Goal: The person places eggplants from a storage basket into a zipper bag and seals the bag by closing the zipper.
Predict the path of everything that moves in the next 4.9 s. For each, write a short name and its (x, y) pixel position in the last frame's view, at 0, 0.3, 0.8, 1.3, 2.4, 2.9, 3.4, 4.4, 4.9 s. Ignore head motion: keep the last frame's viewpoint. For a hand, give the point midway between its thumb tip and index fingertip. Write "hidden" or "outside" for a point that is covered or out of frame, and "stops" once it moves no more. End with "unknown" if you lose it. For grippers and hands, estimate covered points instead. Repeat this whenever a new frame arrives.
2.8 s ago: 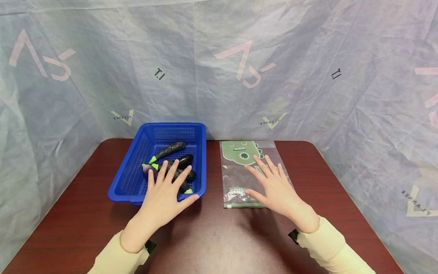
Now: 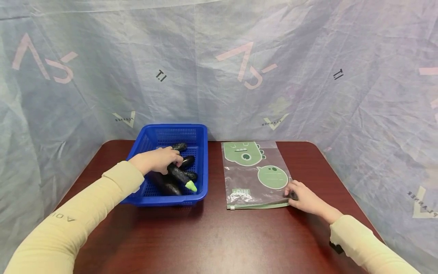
clear zipper bag with green dinosaur print: (255, 174) (255, 174) (253, 171) (253, 168) (252, 164) (252, 164) (253, 164) (251, 164) (249, 168)
slim black eggplant with green stem: (178, 174) (176, 166) (175, 159) (175, 154) (203, 156) (223, 166) (237, 176) (248, 180) (254, 186)
left hand: (172, 171) (170, 165) (170, 160) (169, 157) (200, 158) (218, 169) (229, 178) (241, 183) (248, 190)
right hand: (289, 199) (290, 197) (290, 189) (290, 183) (290, 174) (286, 174) (287, 174) (285, 173) (283, 174)

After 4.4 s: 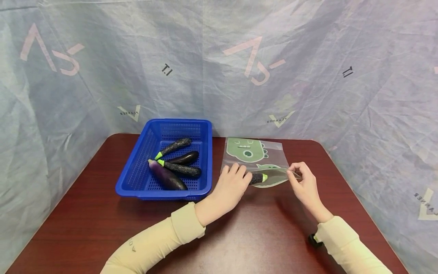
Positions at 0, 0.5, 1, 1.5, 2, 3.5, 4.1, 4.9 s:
slim black eggplant with green stem: (253, 178) (258, 184) (257, 181) (255, 183) (252, 187) (257, 183) (258, 180) (255, 183)
left hand: (246, 181) (252, 187) (253, 189) (250, 194) (247, 196) (258, 202) (264, 200) (258, 200)

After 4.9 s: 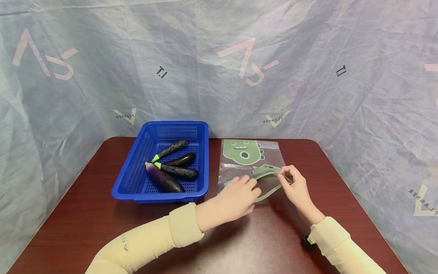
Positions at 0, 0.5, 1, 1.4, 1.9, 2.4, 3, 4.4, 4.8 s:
large purple eggplant: (164, 180) (164, 180) (164, 180) (164, 180) (164, 180) (170, 179) (172, 180) (171, 180) (170, 171)
left hand: (255, 200) (235, 181) (209, 171) (190, 172) (173, 181) (166, 184) (170, 185) (170, 182) (170, 173)

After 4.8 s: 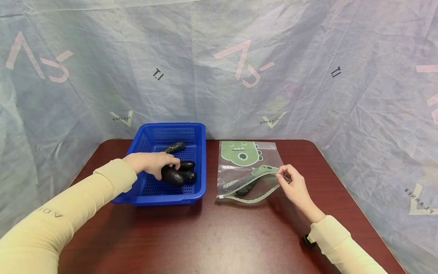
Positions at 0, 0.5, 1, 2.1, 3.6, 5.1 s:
large purple eggplant: (168, 174) (168, 167) (170, 160) (181, 148) (224, 169) (244, 187)
left hand: (168, 175) (168, 168) (173, 162) (190, 149) (230, 169) (253, 190)

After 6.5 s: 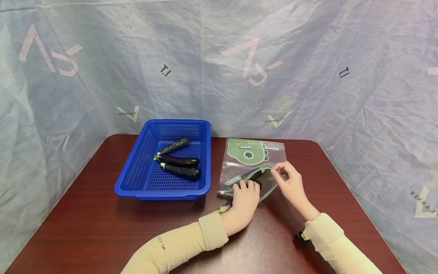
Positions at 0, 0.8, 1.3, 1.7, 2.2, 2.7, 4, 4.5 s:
left hand: (255, 187) (252, 202) (240, 209) (232, 211) (233, 209) (233, 206) (247, 201) (239, 201)

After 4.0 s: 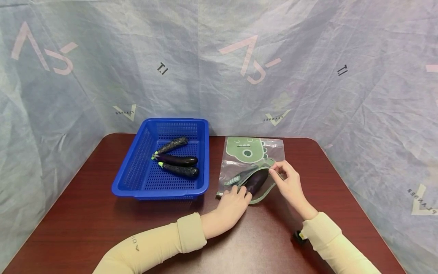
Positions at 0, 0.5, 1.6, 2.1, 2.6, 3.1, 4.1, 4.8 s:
large purple eggplant: (253, 185) (253, 185) (257, 183) stops
left hand: (246, 200) (237, 200) (249, 198) (256, 197) (260, 193) (258, 194) (245, 195) (233, 181)

